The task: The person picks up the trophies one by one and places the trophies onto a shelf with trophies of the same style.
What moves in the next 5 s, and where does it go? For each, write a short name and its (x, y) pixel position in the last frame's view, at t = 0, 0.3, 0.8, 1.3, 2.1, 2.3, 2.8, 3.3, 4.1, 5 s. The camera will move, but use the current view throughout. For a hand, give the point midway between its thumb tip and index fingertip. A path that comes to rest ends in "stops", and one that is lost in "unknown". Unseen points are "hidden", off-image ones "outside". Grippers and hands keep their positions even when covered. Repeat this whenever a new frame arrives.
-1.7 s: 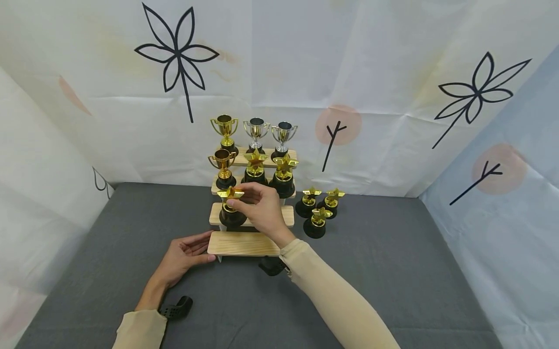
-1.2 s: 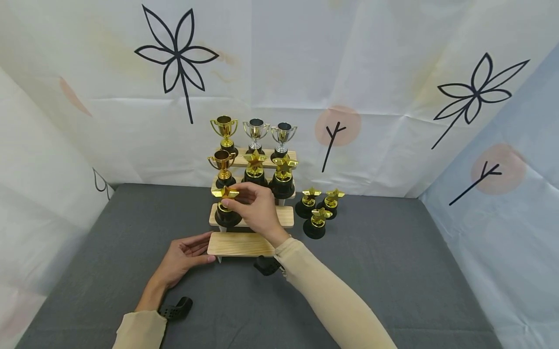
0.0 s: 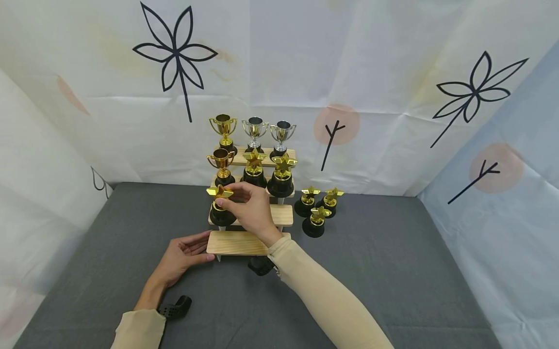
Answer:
right hand: (218, 195) (217, 195) (217, 196) (226, 195) (249, 199) (255, 200) (270, 206) (284, 210) (308, 212) (321, 208)

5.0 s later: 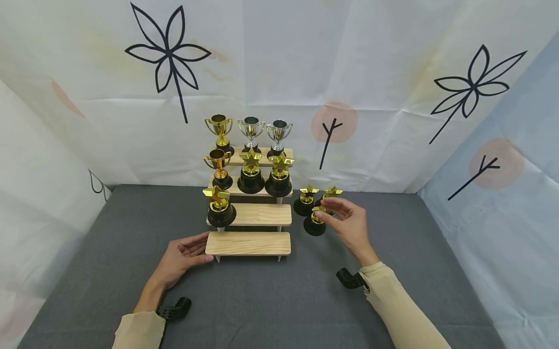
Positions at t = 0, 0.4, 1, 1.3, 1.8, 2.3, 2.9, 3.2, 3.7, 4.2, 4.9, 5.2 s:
gold star trophy with black base: (316, 221) (316, 221) (316, 221) (317, 220) (316, 220) (318, 215) (312, 206) (301, 206) (280, 209) (260, 208) (253, 207) (251, 207)
right hand: (320, 208) (325, 206) (324, 207) (322, 209) (320, 211) (322, 206) (318, 195) (305, 195) (282, 197) (261, 197) (250, 195) (248, 195)

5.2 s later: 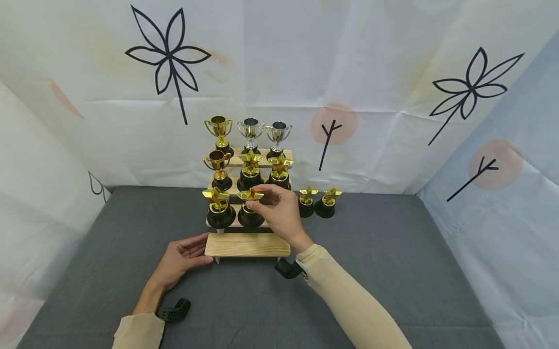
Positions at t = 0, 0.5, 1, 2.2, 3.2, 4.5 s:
right hand: (247, 196) (250, 196) (268, 197) (321, 200) (338, 192) (333, 193)

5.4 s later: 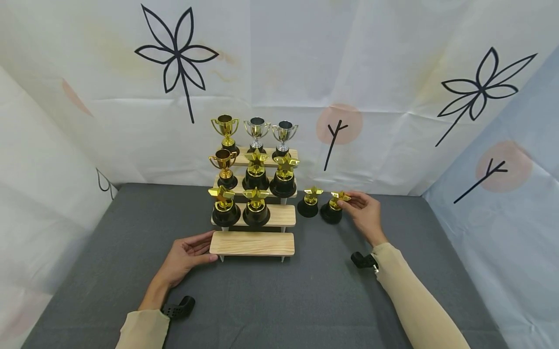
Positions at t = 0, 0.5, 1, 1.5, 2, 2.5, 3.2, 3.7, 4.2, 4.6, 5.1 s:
gold star trophy with black base: (335, 207) (333, 205) (319, 205) (303, 207) (293, 208) (287, 208) stops
right hand: (341, 198) (341, 196) (327, 195) (308, 197) (297, 199) (291, 198) (288, 198) (287, 199) (287, 198) (291, 197) (304, 196)

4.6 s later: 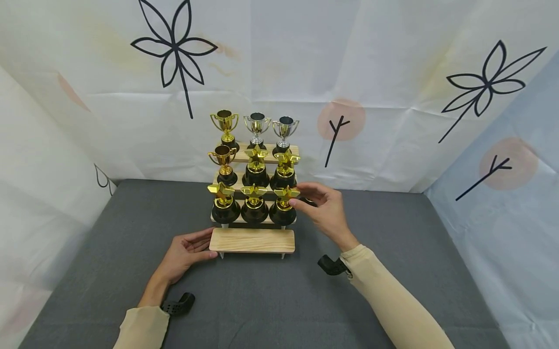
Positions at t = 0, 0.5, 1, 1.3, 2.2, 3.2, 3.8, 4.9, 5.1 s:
gold star trophy with black base: (308, 202) (308, 202) (308, 202) (308, 202) (308, 202) (310, 198) (310, 199) (317, 207) (318, 209)
right hand: (292, 195) (304, 194) (317, 191) (320, 189) (320, 185) (313, 188) (314, 190) (323, 198) (325, 200)

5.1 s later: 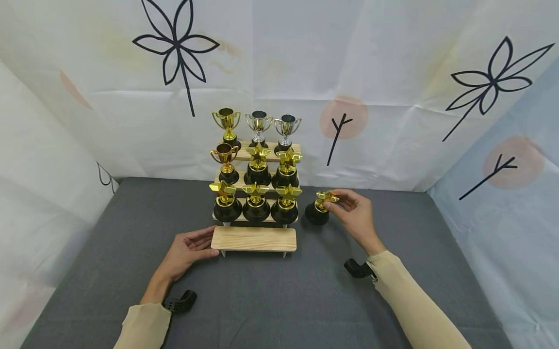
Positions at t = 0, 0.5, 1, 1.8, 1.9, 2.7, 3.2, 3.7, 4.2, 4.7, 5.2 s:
gold star trophy with black base: (320, 207) (322, 217) (313, 226) (291, 237) (286, 238) (269, 239) (258, 239) (246, 238) (235, 238) (226, 237) (224, 236)
right hand: (327, 199) (329, 210) (321, 220) (294, 229) (289, 229) (270, 230) (258, 230) (245, 229) (233, 228) (224, 227) (221, 225)

